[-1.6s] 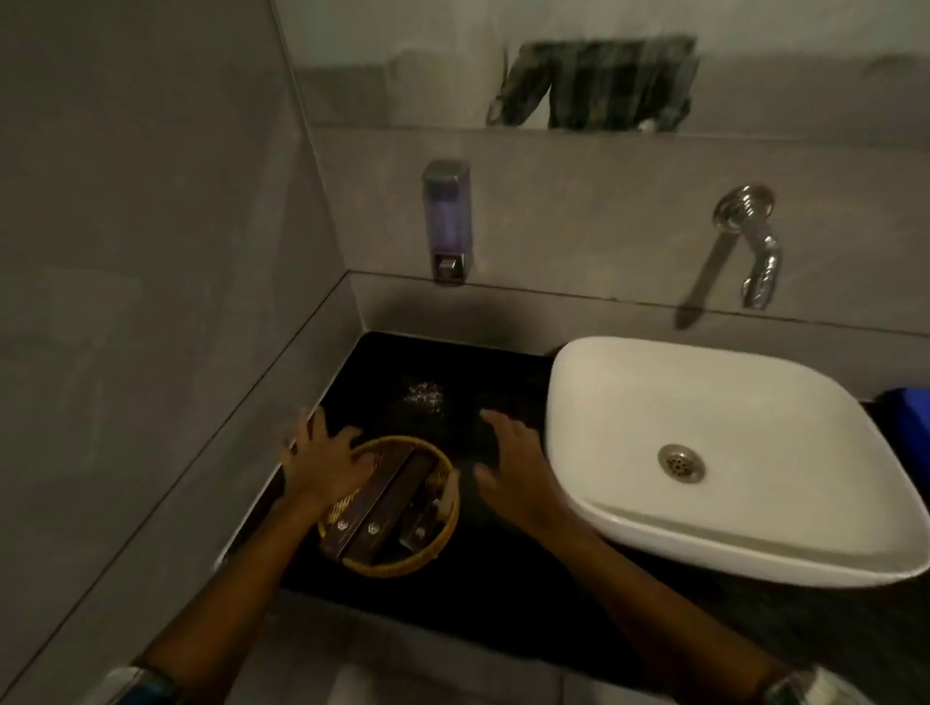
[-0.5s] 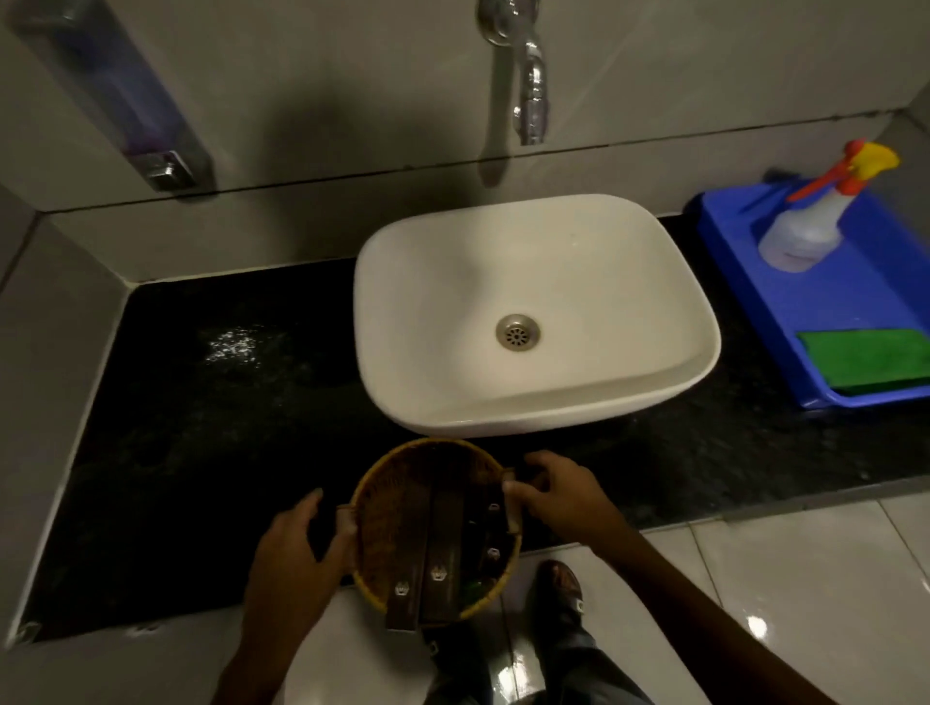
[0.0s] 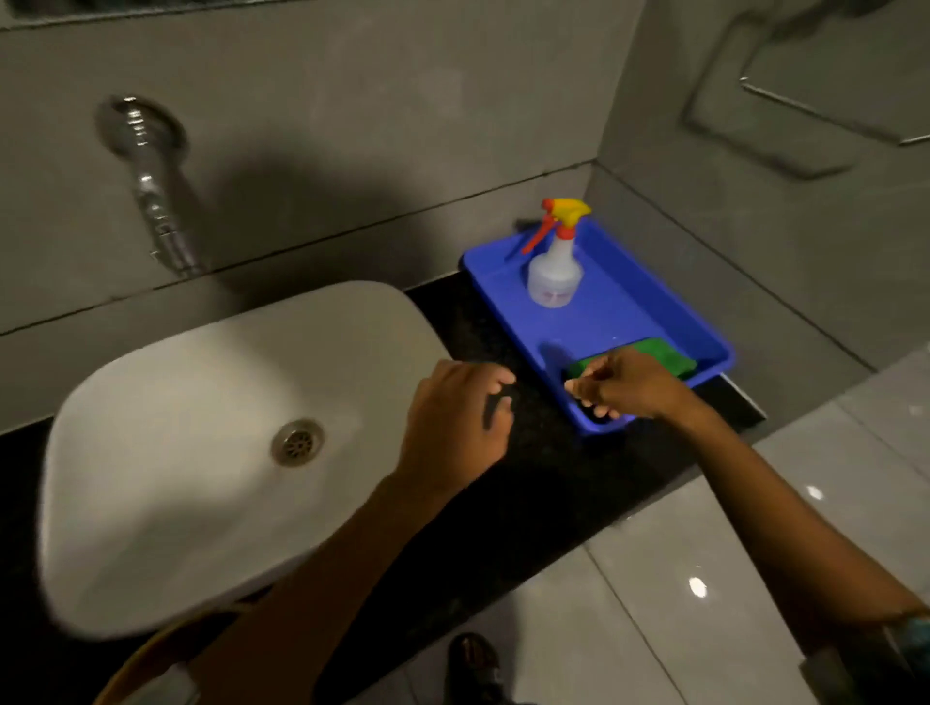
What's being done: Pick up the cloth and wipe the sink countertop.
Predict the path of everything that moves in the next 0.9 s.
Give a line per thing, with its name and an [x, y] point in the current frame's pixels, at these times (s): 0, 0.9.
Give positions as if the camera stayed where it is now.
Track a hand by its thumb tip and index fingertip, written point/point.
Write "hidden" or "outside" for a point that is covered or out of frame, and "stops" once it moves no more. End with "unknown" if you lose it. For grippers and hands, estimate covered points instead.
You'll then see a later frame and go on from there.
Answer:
left hand: [503, 404]/[508, 379] [581, 375]/[565, 364]
right hand: [569, 385]/[581, 401] [652, 326]/[643, 290]

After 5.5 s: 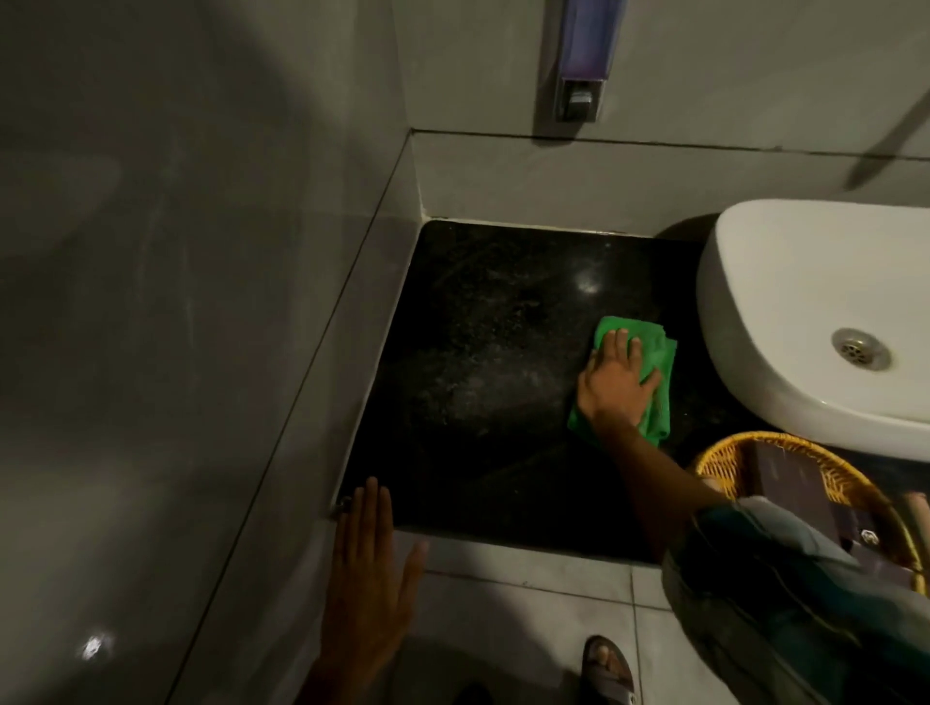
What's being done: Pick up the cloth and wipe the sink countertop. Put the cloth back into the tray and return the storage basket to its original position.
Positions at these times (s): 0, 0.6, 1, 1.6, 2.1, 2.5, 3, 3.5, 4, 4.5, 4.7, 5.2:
round wicker basket with toiletry boxes: [806, 501] [806, 501] [806, 501] [806, 501] [806, 501] [806, 501] [806, 501] [806, 501] [806, 501] [806, 501] [806, 501] [735, 527]
green cloth: [628, 379] [507, 507] [458, 481] [498, 452] [511, 447] [677, 359] outside outside outside outside stops
left hand: [421, 540]/[380, 488] [403, 570]/[360, 513] [401, 564]/[360, 517] [448, 482]/[456, 492] [502, 452]/[495, 432] [691, 305]/[724, 265] outside outside outside outside [894, 349]/[838, 295] [671, 488]/[643, 445]
right hand: [582, 362]/[599, 334] [493, 529]/[481, 478] [400, 491]/[395, 443] [461, 469]/[460, 453] [540, 411]/[564, 372] [759, 329]/[682, 354] outside outside outside outside outside [849, 524]/[867, 516]

